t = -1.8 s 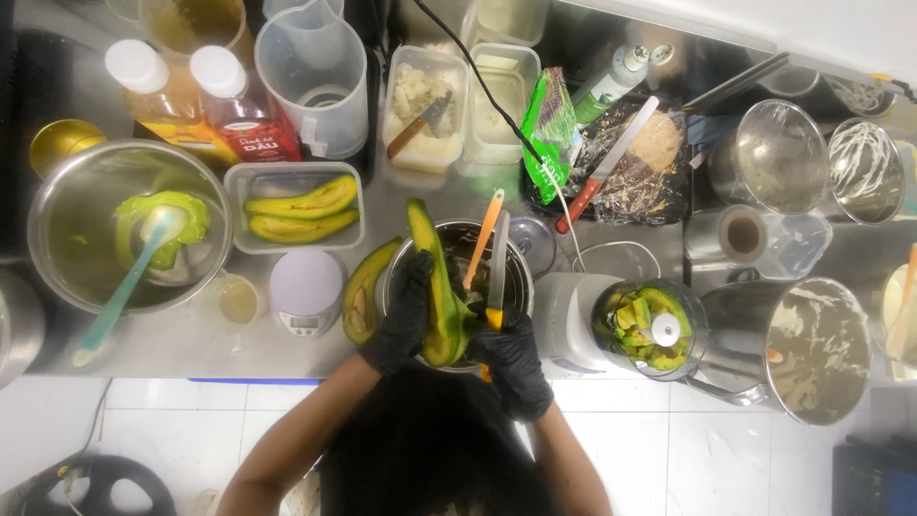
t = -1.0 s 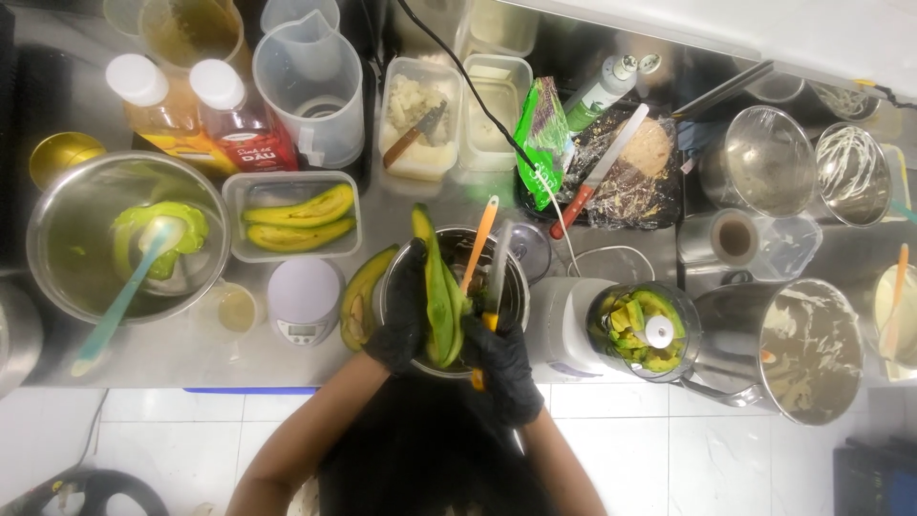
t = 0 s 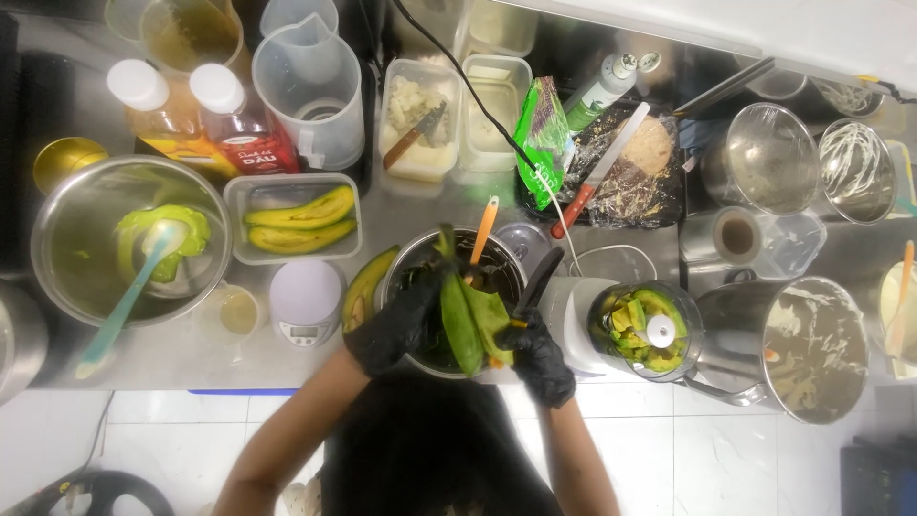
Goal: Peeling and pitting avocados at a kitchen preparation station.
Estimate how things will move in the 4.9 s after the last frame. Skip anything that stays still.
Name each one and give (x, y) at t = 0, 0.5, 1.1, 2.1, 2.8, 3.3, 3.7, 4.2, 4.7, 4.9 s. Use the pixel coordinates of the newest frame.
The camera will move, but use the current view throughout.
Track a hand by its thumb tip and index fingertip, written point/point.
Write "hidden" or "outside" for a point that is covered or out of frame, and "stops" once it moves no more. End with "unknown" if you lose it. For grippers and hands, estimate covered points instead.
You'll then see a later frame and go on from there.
yellow-handled knife: (523, 308) (529, 292) (645, 265) (456, 327) (517, 311) (531, 291) (557, 307) (464, 336) (529, 309) (555, 299)
long avocado half: (457, 307) (451, 311) (436, 314) (413, 279) (434, 283) (442, 292) (428, 294) (426, 278) (444, 313) (445, 330)
wide piece of avocado peel: (490, 321) (490, 323) (603, 272) hidden hidden hidden hidden hidden hidden hidden
left hand: (460, 278)/(477, 272) (458, 320)/(476, 290) (430, 338)/(450, 319) (417, 252)/(450, 244) (441, 259)/(468, 230) (444, 278)/(461, 262) (428, 285)/(438, 274) (422, 259)/(435, 248) (443, 299)/(458, 276) (450, 324)/(473, 286)
right hand: (508, 343)/(510, 313) (515, 327)/(502, 305) (592, 288)/(582, 285) (454, 347)/(460, 313) (496, 330)/(499, 312) (507, 307)/(513, 290) (540, 310)/(537, 286) (459, 348)/(461, 324) (501, 336)/(511, 323) (527, 331)/(529, 310)

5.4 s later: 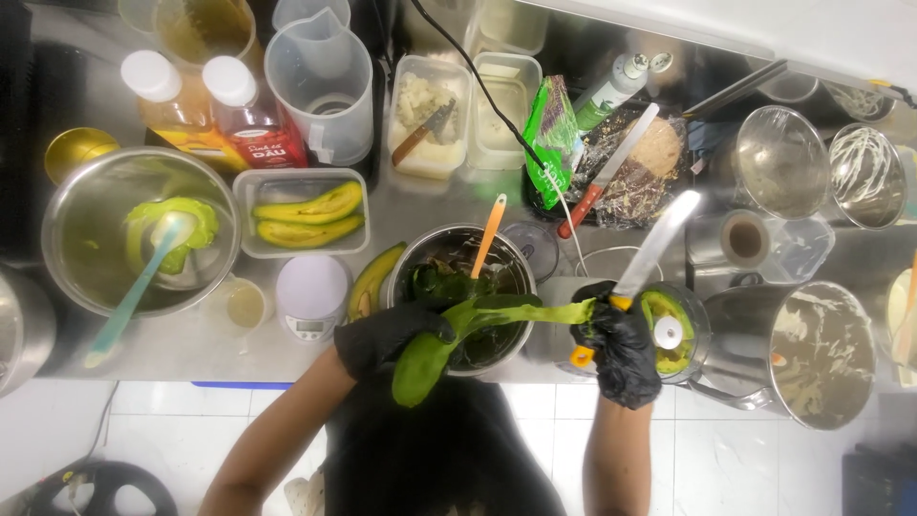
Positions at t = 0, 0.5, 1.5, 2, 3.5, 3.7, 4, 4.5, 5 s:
yellow-handled knife: (633, 282) (508, 312) (456, 323) (456, 323) (628, 269) (550, 291) (461, 308) (443, 319) (444, 313)
long avocado half: (440, 341) (423, 306) (431, 330) (435, 331) (402, 334) (405, 327) (414, 335) (413, 349) (414, 348)
left hand: (449, 331)/(472, 304) (417, 282)/(438, 283) (425, 298)/(454, 293) (433, 302)/(461, 297) (410, 314)/(425, 313) (415, 310)/(423, 304) (431, 322)/(445, 296) (410, 320)/(431, 322) (422, 330)/(438, 328)
right hand: (596, 309)/(593, 295) (503, 330)/(508, 302) (479, 320)/(469, 295) (481, 332)/(472, 309) (609, 273)/(598, 264) (530, 309)/(534, 292) (462, 324)/(465, 297) (456, 331)/(465, 318) (458, 330)/(454, 307)

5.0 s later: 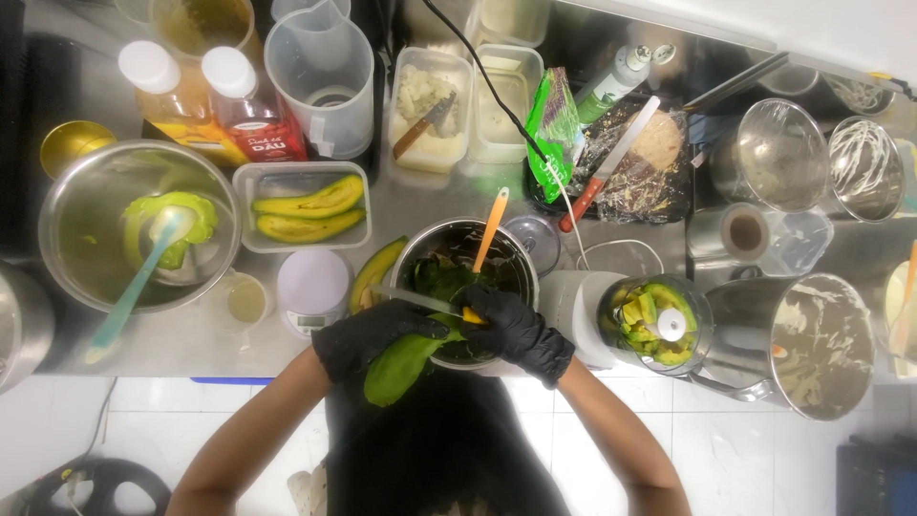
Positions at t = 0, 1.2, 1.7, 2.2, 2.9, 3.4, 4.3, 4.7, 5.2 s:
yellow-handled knife: (449, 308) (535, 250) (560, 253) (518, 279) (467, 288) (473, 285) (482, 296) (481, 303) (477, 303)
long avocado half: (418, 343) (427, 311) (420, 305) (387, 303) (388, 316) (388, 315) (287, 216) (299, 196) (303, 197)
left hand: (428, 325)/(443, 323) (443, 321)/(456, 279) (423, 321)/(439, 284) (380, 291)/(405, 275) (382, 330)/(398, 301) (384, 294)/(401, 292) (304, 190)/(314, 182) (317, 196)/(330, 166) (388, 297)/(371, 289)
right hand: (463, 325)/(459, 302) (507, 268)/(506, 253) (540, 259)/(542, 247) (496, 299)/(500, 274) (474, 312)/(477, 280) (472, 314)/(477, 275) (478, 325)/(482, 296) (479, 328)/(477, 304) (474, 326)/(472, 304)

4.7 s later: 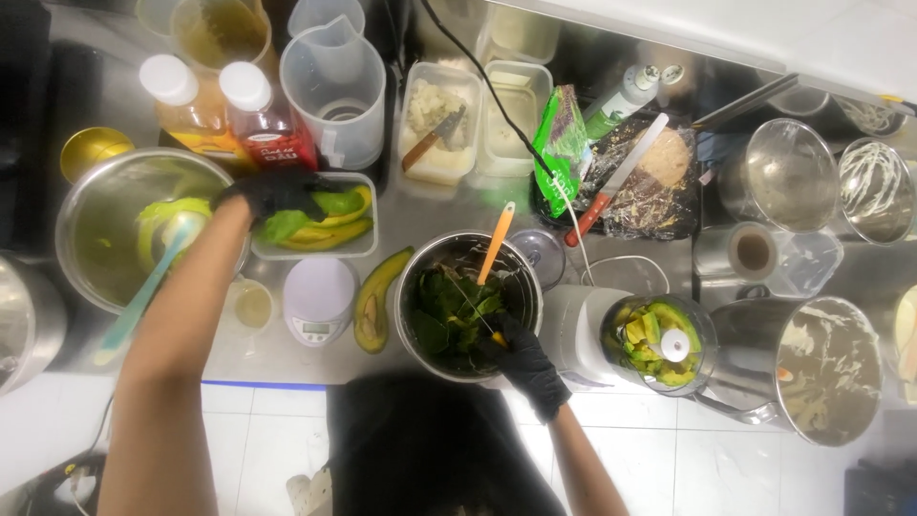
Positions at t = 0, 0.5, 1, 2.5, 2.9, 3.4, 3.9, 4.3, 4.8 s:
yellow-handled knife: (484, 321) (480, 321) (480, 321) (473, 304) (473, 303) (491, 310) (466, 304) (484, 304) (488, 305)
long avocado half: (374, 300) (372, 298) (362, 303) (502, 295) (509, 293) (511, 302) (495, 297) (496, 299) (506, 308)
brown avocado pit: hidden hidden hidden (461, 311) (465, 310) (464, 313) (466, 321) (476, 317) (483, 317)
left hand: (323, 214)/(337, 184) (392, 314)/(375, 305) (375, 301)/(360, 283) (452, 268)/(461, 261) (459, 270)/(465, 259) (464, 270)/(476, 267) (455, 277)/(461, 267) (461, 288)/(466, 279) (466, 294)/(470, 279)
right hand: (482, 346)/(481, 321) (478, 344)/(476, 322) (478, 346)/(476, 326) (465, 345)/(474, 307) (466, 326)/(468, 298) (474, 341)/(478, 297) (461, 350)/(471, 304) (473, 346)/(476, 308) (482, 341)/(487, 316)

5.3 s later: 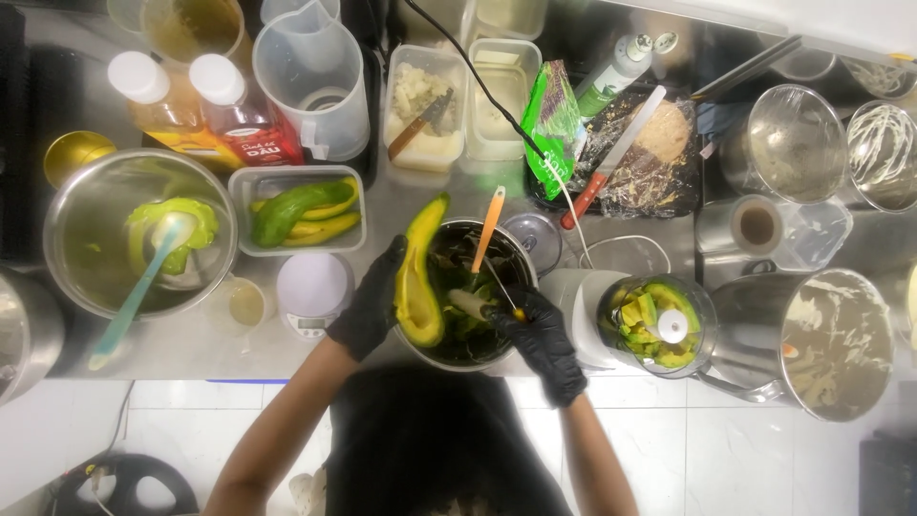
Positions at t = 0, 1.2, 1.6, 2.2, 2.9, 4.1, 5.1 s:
yellow-handled knife: (509, 297) (470, 296) (478, 285) (470, 280) (478, 285) (527, 292) (461, 297)
long avocado half: (417, 275) (445, 284) (439, 287) (439, 289) (433, 301) (388, 292) (429, 254)
brown avocado pit: (467, 302) hidden hidden hidden hidden (438, 328) hidden
left hand: (404, 241)/(434, 237) (436, 257)/(451, 238) (438, 264)/(450, 243) (429, 260)/(441, 239) (443, 267)/(464, 254) (386, 272)/(412, 278) (448, 265)/(404, 205)
right hand: (486, 316)/(488, 292) (455, 319)/(457, 302) (463, 317)/(460, 296) (453, 311)/(454, 285) (462, 319)/(461, 297) (502, 319)/(508, 306) (454, 324)/(459, 306)

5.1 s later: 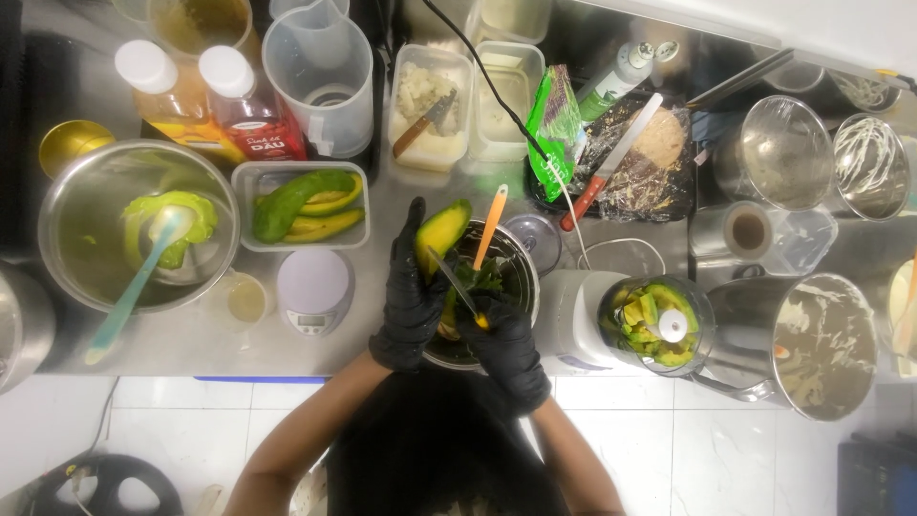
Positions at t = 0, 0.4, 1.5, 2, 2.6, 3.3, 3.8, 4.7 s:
yellow-handled knife: (466, 298) (491, 288) (517, 288) (496, 302) (471, 300) (537, 285) (584, 283) (473, 311)
long avocado half: (440, 255) (436, 252) (448, 286) (425, 264) (419, 258) (444, 268) (443, 295) (412, 256)
left hand: (458, 266)/(416, 206) (449, 252)/(413, 202) (451, 300)/(468, 273) (439, 245)/(434, 224) (425, 245)/(415, 222) (445, 253)/(465, 224) (445, 287)/(470, 282) (397, 235)/(421, 224)
right hand: (459, 325)/(464, 307) (469, 311)/(471, 296) (495, 294)/(494, 283) (474, 321)/(478, 304) (455, 326)/(463, 308) (506, 310)/(513, 292) (568, 279)/(577, 271) (456, 333)/(460, 310)

